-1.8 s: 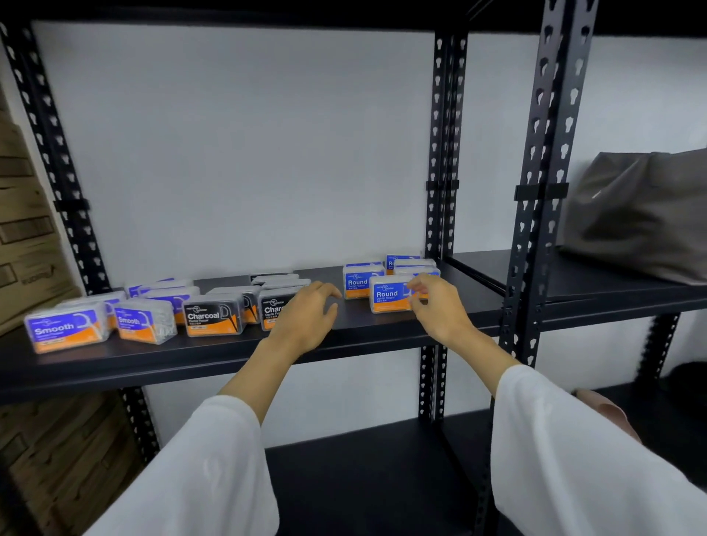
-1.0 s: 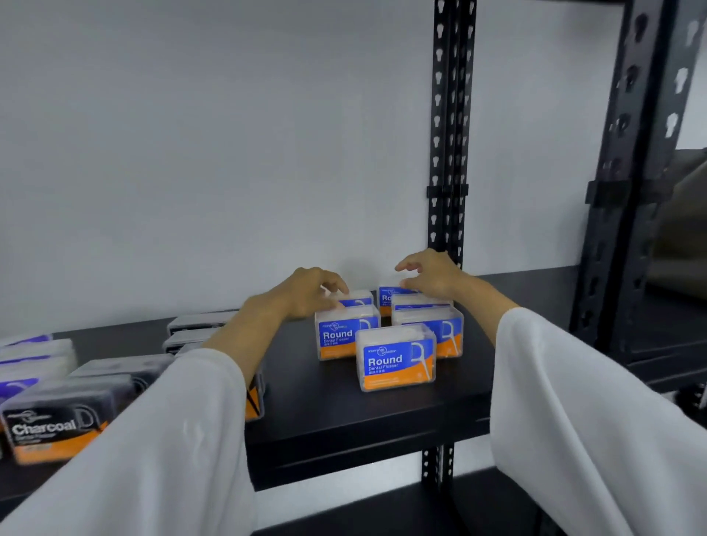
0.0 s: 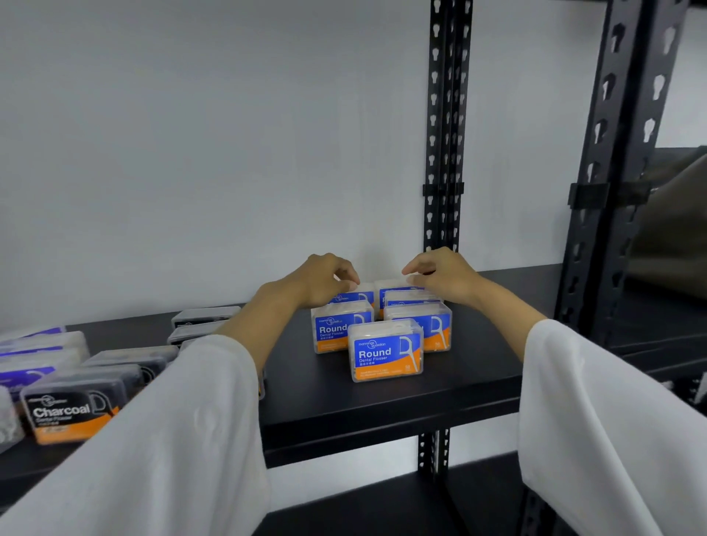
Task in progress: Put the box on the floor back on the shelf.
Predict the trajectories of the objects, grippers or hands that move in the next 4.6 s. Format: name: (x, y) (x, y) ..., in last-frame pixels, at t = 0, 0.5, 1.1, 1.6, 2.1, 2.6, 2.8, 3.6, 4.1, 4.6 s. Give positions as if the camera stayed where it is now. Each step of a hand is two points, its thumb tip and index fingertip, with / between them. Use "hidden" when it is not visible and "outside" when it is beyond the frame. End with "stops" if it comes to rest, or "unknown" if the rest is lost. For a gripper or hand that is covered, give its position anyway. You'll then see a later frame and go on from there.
blue Round flosser box: (386, 350) (386, 350) (386, 350) (386, 350) (386, 350) (386, 350) (386, 350) (364, 329) (363, 326) (360, 324)
blue Round flosser box: (340, 327) (342, 326) (351, 315) (353, 313) (353, 314) (354, 316) hidden hidden hidden (356, 292)
left hand: (354, 282)/(357, 280) (342, 321)/(351, 299) (351, 311)/(359, 290) (349, 304)/(355, 279) (353, 310)/(350, 283) (367, 280)/(370, 281) (392, 323)/(391, 313) (362, 342)/(364, 301) (368, 330)/(360, 290) (372, 314)/(358, 273)
right hand: (410, 277)/(403, 271) (418, 293)/(408, 286) (412, 301)/(402, 289) (404, 291)/(398, 276) (405, 291)/(401, 281) (424, 278)/(414, 270) (433, 305)/(417, 288) (441, 330)/(425, 297) (422, 325)/(417, 288) (405, 301)/(400, 268)

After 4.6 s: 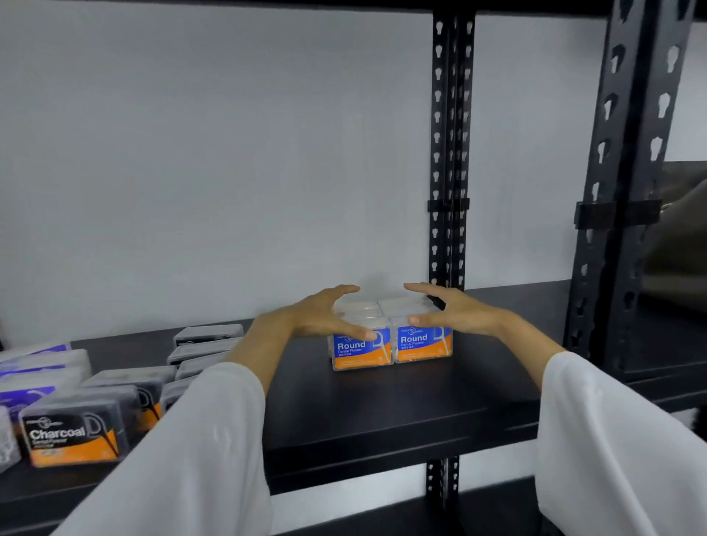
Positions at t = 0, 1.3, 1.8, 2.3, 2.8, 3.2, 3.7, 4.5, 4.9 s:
blue Round flosser box: (361, 344) (371, 364) stops
blue Round flosser box: (422, 338) (438, 354) stops
blue Round flosser box: (358, 311) (370, 328) hidden hidden hidden hidden hidden hidden hidden
blue Round flosser box: (414, 308) (428, 324) hidden hidden hidden hidden hidden hidden hidden
blue Round flosser box: (355, 302) (366, 319) hidden hidden hidden hidden hidden hidden hidden
blue Round flosser box: (407, 300) (419, 314) hidden hidden hidden hidden hidden hidden hidden
black Charcoal flosser box: (203, 350) (203, 350) (203, 350) (203, 350) (203, 350) (199, 350) (217, 347) (187, 349) (166, 350)
black Charcoal flosser box: (209, 334) (209, 334) (209, 334) (209, 334) (209, 334) (209, 334) (258, 336) (244, 339) (227, 341)
left hand: (373, 334)/(360, 291) (390, 353)/(374, 313) (382, 324)/(367, 302) (193, 315)/(201, 310) (124, 380)/(140, 367) (165, 344)/(174, 341) (200, 359)/(213, 342) (178, 352)/(189, 335) (160, 342)/(168, 338)
right hand: (408, 320)/(403, 286) (421, 340)/(412, 312) (418, 308)/(416, 298) (291, 299)/(285, 299) (205, 324)/(207, 313) (220, 337)/(218, 331) (278, 331)/(275, 323) (268, 339)/(266, 329) (239, 336)/(236, 328)

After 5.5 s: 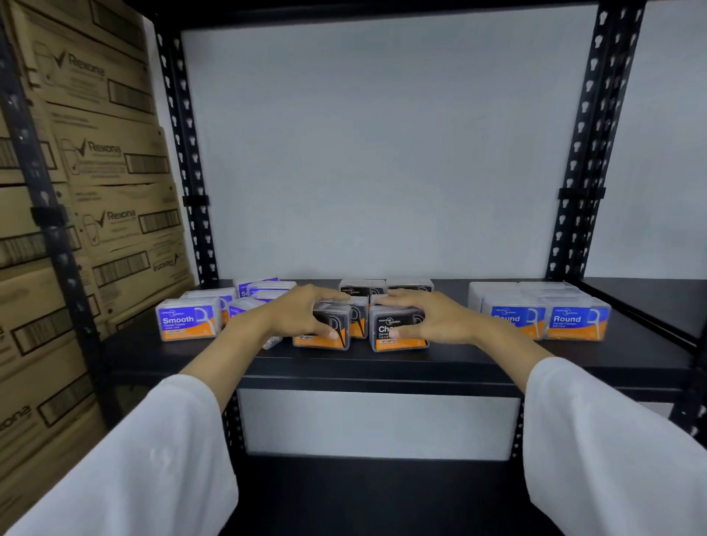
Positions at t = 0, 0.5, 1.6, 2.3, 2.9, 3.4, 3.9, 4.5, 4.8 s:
black Charcoal flosser box: (321, 327) (352, 317) (361, 312) stops
black Charcoal flosser box: (345, 315) (368, 302) (365, 287) (367, 289) (368, 291) (367, 289) hidden hidden hidden
black Charcoal flosser box: (399, 328) (417, 317) stops
black Charcoal flosser box: (397, 302) (415, 292) (415, 288) (417, 290) (418, 291) (417, 289) hidden hidden hidden
left hand: (338, 337)/(349, 298) (366, 323)/(369, 291) (374, 318)/(370, 281) (373, 316)/(372, 280) (374, 316)/(372, 281) (356, 280)/(357, 273) (218, 277)/(227, 272) (221, 290)/(232, 287) (223, 288)/(234, 283)
right hand: (391, 329)/(376, 296) (412, 324)/(404, 288) (411, 312)/(408, 279) (415, 312)/(409, 279) (416, 315)/(409, 282) (399, 286)/(395, 274) (299, 277)/(294, 274) (277, 276)/(264, 268) (278, 280)/(271, 275)

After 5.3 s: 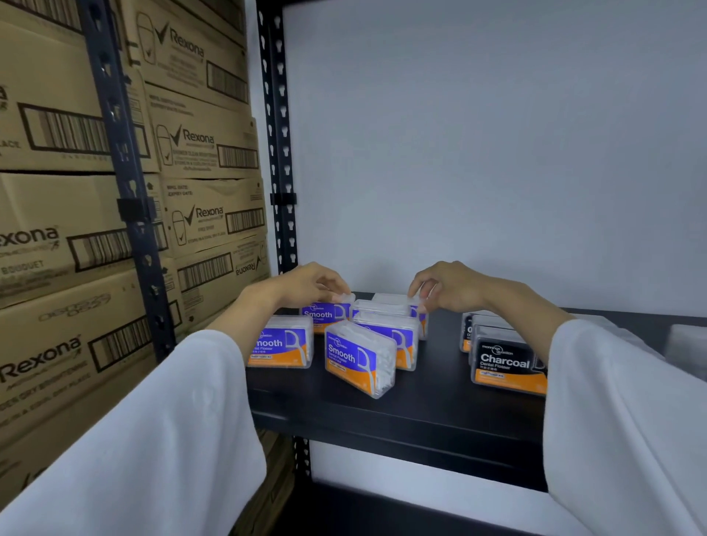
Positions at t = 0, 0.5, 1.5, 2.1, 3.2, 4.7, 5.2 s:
purple Smooth flosser box: (278, 343) (278, 343) (281, 344) (328, 321) (326, 327) hidden hidden
purple Smooth flosser box: (359, 358) (359, 358) (359, 358) (359, 358) (358, 362) (322, 339) (324, 338)
left hand: (339, 299)/(351, 294) (348, 299)/(362, 296) (278, 345)/(302, 315) (339, 333)/(347, 305) (389, 402)/(370, 334) (353, 351)/(346, 302) (358, 355)/(349, 299)
right hand: (416, 311)/(410, 299) (419, 308)/(404, 298) (400, 341)/(390, 313) (404, 342)/(389, 313) (421, 351)/(399, 316) (407, 344)/(403, 310) (407, 339)/(408, 302)

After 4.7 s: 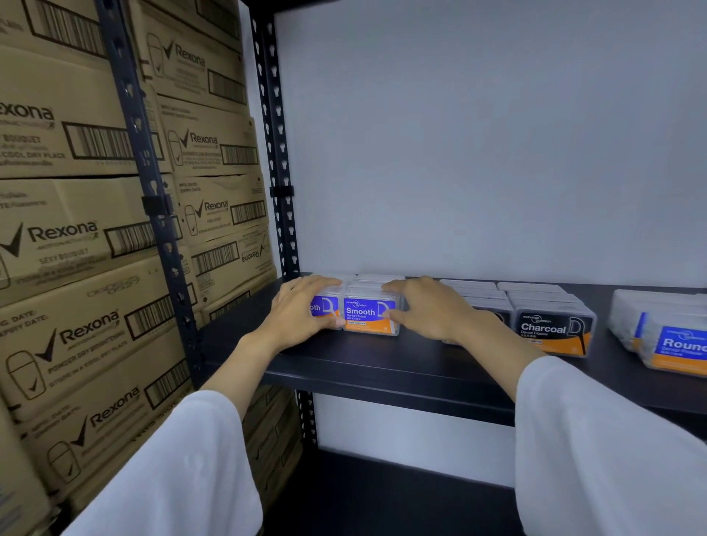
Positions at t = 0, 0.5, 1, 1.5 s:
left hand: (343, 320)/(337, 280) (346, 323)/(339, 277) (340, 319)/(339, 277) (355, 259)/(356, 250)
right hand: (386, 311)/(385, 284) (385, 307)/(389, 278) (375, 299)/(385, 272) (409, 264)/(409, 252)

